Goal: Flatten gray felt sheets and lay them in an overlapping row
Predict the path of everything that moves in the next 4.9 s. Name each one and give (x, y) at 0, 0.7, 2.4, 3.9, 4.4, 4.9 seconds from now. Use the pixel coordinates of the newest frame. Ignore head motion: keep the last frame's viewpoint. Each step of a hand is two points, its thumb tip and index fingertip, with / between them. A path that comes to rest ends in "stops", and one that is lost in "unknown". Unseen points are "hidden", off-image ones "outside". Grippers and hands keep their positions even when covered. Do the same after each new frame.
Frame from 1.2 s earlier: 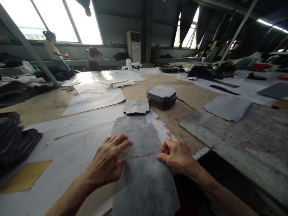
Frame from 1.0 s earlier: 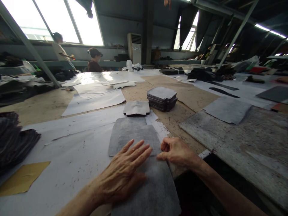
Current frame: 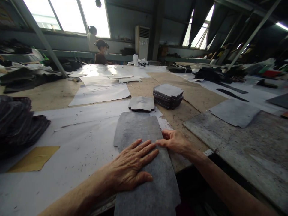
bunch of gray felt sheets: (146, 163) (146, 163) (208, 119) (220, 120) stops
left hand: (153, 181)/(160, 151) (129, 130)/(123, 117) (208, 105)/(198, 109) (220, 108)/(213, 111) (217, 109)/(213, 109) (216, 110)/(213, 109)
right hand: (156, 141)/(160, 141) (160, 145)/(159, 145) (229, 128)/(228, 128) (238, 128)/(243, 130) stops

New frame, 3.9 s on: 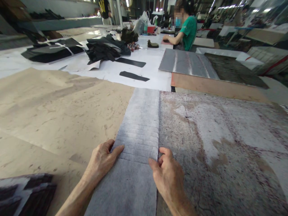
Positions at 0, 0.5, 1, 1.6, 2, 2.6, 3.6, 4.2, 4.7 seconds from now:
bunch of gray felt sheets: (130, 174) (134, 172) (134, 172) (136, 174) (137, 174) (138, 167) (138, 174) (136, 174) (141, 175)
left hand: (123, 145)/(118, 153) (121, 145)/(116, 152) (121, 145)/(116, 151) (146, 195)/(136, 164) (149, 200)/(138, 166) (133, 181)/(130, 161) (109, 161)/(108, 170) (110, 162)/(108, 170) (124, 182)/(113, 158)
right hand: (154, 159)/(158, 151) (154, 158)/(158, 152) (154, 158)/(160, 152) (152, 158)/(159, 152) (150, 161)/(151, 158) (147, 166)/(140, 160) (150, 159)/(156, 167) (151, 159)/(156, 168) (149, 180)/(150, 160)

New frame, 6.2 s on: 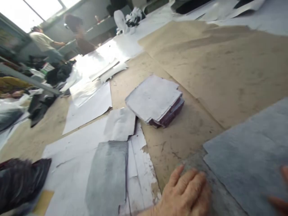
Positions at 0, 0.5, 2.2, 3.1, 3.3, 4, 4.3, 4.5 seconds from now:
bunch of gray felt sheets: (108, 177) (102, 177) outside outside outside outside outside outside
left hand: (212, 211)/(208, 185) (91, 170)/(90, 161) unknown

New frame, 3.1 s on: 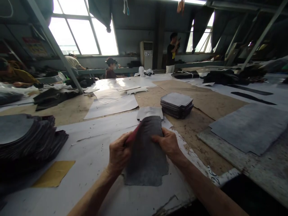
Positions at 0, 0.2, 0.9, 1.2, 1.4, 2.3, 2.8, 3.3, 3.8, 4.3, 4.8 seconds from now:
bunch of gray felt sheets: (146, 153) (144, 153) (146, 157) (144, 158) (147, 155) (146, 152) (145, 150) (145, 154) (144, 151) (148, 159) (148, 162)
left hand: (136, 140)/(135, 134) (138, 139)/(137, 138) (137, 139)/(135, 138) (136, 139)/(134, 135) (138, 140)/(136, 141) (135, 142)/(136, 137) (136, 144)/(136, 138) (136, 144)/(135, 138) (133, 139)/(134, 135) (135, 139)/(135, 137) (137, 138)/(137, 138)

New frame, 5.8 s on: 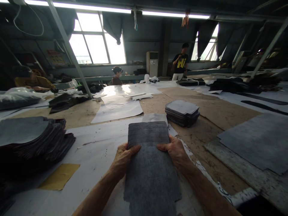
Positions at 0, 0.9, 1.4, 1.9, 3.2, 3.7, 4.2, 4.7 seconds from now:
bunch of gray felt sheets: (151, 168) (151, 170) (180, 167) (209, 163) (235, 167) (237, 168) (235, 162) (231, 164)

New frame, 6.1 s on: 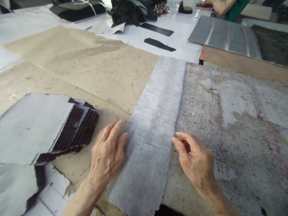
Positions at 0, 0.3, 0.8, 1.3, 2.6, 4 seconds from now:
left hand: (128, 135)/(125, 124) (152, 173)/(143, 143) (113, 181)/(99, 159) outside/(62, 208) outside/(134, 205) (148, 173)/(149, 152)
right hand: (175, 138)/(175, 136) (152, 165)/(155, 141) (148, 167)/(149, 142) (132, 178)/(130, 155) (158, 173)/(144, 168) (161, 154)/(158, 145)

